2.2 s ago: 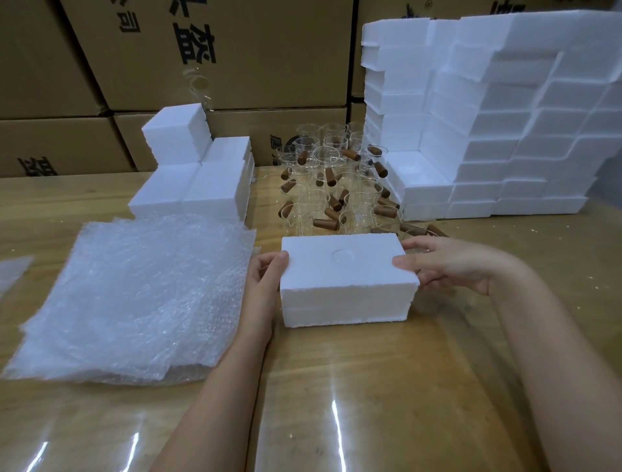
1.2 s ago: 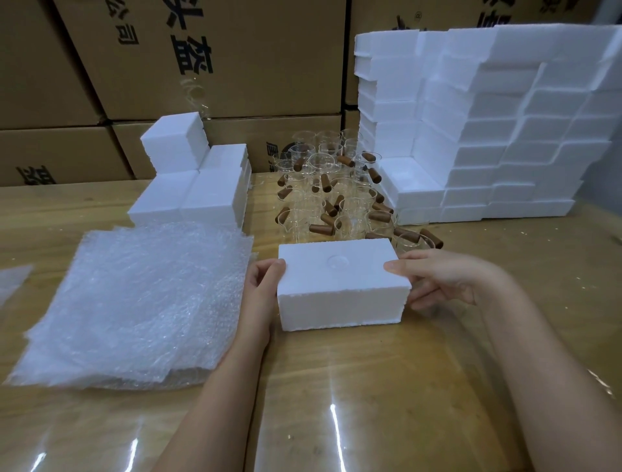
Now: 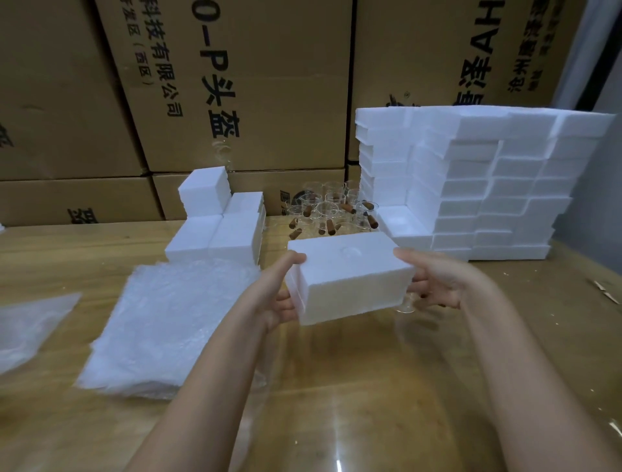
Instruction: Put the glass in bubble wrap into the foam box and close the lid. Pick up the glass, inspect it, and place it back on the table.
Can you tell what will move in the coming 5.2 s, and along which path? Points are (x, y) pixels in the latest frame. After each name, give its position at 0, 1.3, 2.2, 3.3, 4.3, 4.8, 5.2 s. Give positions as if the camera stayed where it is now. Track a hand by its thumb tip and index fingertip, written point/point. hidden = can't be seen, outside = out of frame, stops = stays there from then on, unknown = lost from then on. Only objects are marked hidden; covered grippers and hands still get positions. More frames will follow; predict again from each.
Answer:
white foam box with lid: (349, 276) (237, 216) (239, 189) (242, 183) (240, 190) stops
left hand: (308, 262)/(298, 271) (214, 263)/(222, 217) (230, 209)/(237, 187) (238, 203)/(246, 178) (317, 298)/(324, 291) (311, 294)/(319, 296) (309, 292)/(316, 295)
right hand: (392, 254)/(389, 263) (306, 286)/(300, 298) (291, 315)/(292, 327) (288, 316)/(295, 328) (303, 305)/(299, 308) (306, 303)/(298, 310) (434, 280)/(432, 279)

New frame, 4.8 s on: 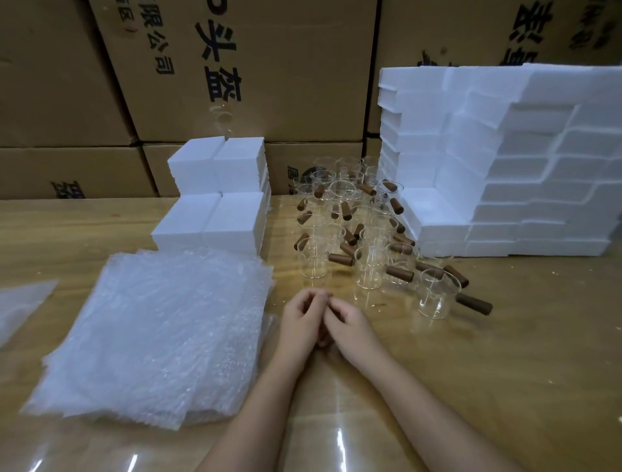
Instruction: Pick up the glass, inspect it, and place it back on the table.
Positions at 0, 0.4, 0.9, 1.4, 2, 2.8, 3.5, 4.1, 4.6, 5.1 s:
glass cup with wooden handle: (438, 294) (436, 294) (437, 294) (408, 287) (363, 295) (348, 280) (347, 290) (343, 292) (338, 298) (333, 292)
left hand: (324, 295)/(335, 299) (321, 293)/(331, 298) (313, 288)/(322, 289) (333, 290)/(338, 286) (354, 309)/(350, 294) (341, 293)/(342, 285) (338, 294)/(338, 271) (323, 278)/(344, 281) (320, 277)/(348, 291) (312, 275)/(343, 293)
right hand: (318, 306)/(309, 316) (482, 286)/(476, 284) (465, 299)/(463, 300) (437, 285)/(435, 290) (392, 293)/(393, 277) (383, 298)/(378, 290) (375, 301)/(370, 320) (364, 317)/(368, 297) (361, 321)/(358, 286) (359, 323)/(351, 291)

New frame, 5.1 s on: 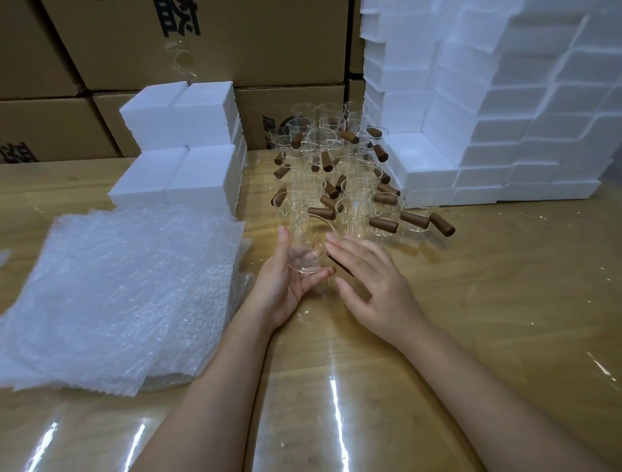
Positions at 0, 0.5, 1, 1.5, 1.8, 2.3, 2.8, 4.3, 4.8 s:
glass cup with wooden handle: (312, 246) (323, 254) (331, 262) (332, 257) (324, 255) (332, 262) (340, 271) (359, 254) (346, 263)
left hand: (286, 228)/(322, 246) (303, 231)/(340, 242) (322, 236)/(341, 253) (303, 231)/(340, 253) (301, 229)/(336, 252) (320, 237)/(340, 253) (327, 242)/(344, 260) (361, 258)/(351, 221) (349, 249)/(347, 239)
right hand: (337, 274)/(328, 241) (330, 277)/(321, 241) (335, 266)/(331, 223) (349, 257)/(335, 242) (342, 263)/(335, 261) (333, 271)/(325, 275) (326, 275)/(330, 246) (374, 240)/(350, 248) (358, 256)/(352, 227)

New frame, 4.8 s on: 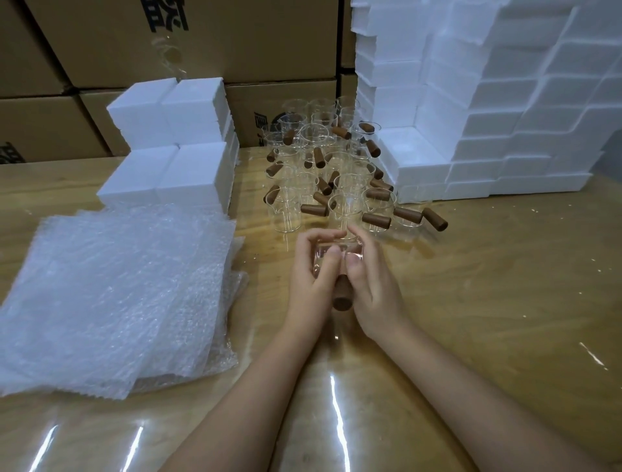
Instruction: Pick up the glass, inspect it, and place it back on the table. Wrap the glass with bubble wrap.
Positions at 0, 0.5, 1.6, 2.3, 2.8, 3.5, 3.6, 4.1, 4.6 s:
glass cup with wooden handle: (338, 260) (333, 260) (330, 247) (331, 261) stops
bubble wrap bag: (109, 299) (109, 299) (109, 299) (109, 299) (109, 299) (109, 299) (90, 297) (204, 155) (276, 198)
left hand: (340, 246)/(339, 235) (304, 234)/(331, 239) (339, 255)/(329, 236) (353, 276)/(324, 235) (352, 277)/(320, 236) (218, 219)/(198, 207) (197, 243)/(164, 230) (250, 196)/(241, 198) (350, 212)/(330, 238)
right hand: (350, 253)/(344, 223) (312, 285)/(338, 223) (362, 242)/(358, 235) (361, 246)/(363, 248) (360, 251)/(360, 253) (366, 247)/(361, 246) (367, 246)/(362, 246) (346, 209)/(331, 213) (322, 203)/(331, 208)

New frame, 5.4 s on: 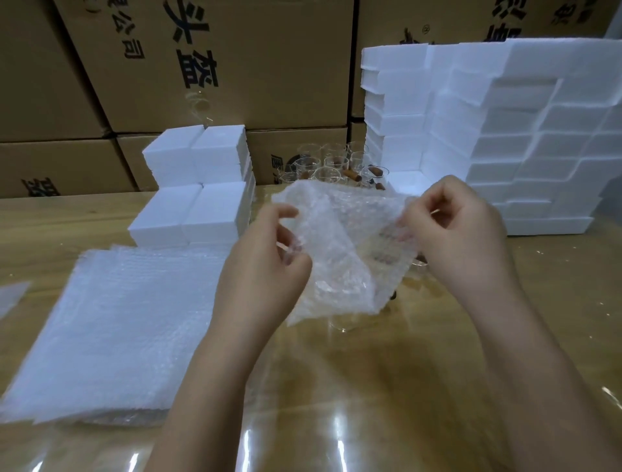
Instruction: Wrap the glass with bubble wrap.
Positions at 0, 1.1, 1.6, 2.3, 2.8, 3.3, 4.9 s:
glass cup with wooden handle: (346, 304) (346, 304) (346, 304) (346, 304) (350, 312) (424, 211) hidden
bubble wrap bag: (342, 251) hidden (362, 236) (312, 273) (319, 281) (330, 288) (383, 259)

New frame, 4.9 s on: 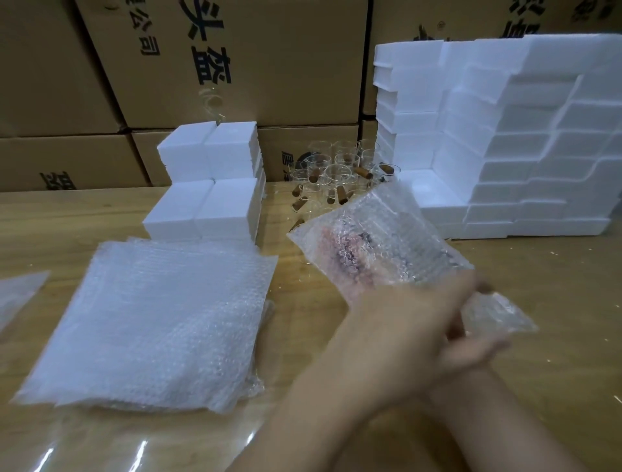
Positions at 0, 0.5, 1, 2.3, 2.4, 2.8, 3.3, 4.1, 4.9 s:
glass cup with wooden handle: hidden (351, 276) (324, 291) (327, 295) (325, 296) (326, 293) (326, 295) (335, 298) (317, 285)
bubble wrap bag: (398, 253) (416, 288) (358, 292) (334, 299) (341, 300) (330, 296) (335, 302) (337, 301) (315, 278)
left hand: (521, 332)/(507, 281) (336, 219)/(330, 216) (306, 263)/(324, 260) (315, 268)/(344, 269) (306, 265)/(336, 260) (306, 265)/(342, 266) (310, 265)/(342, 266) (338, 277)/(361, 272) (297, 264)/(333, 267)

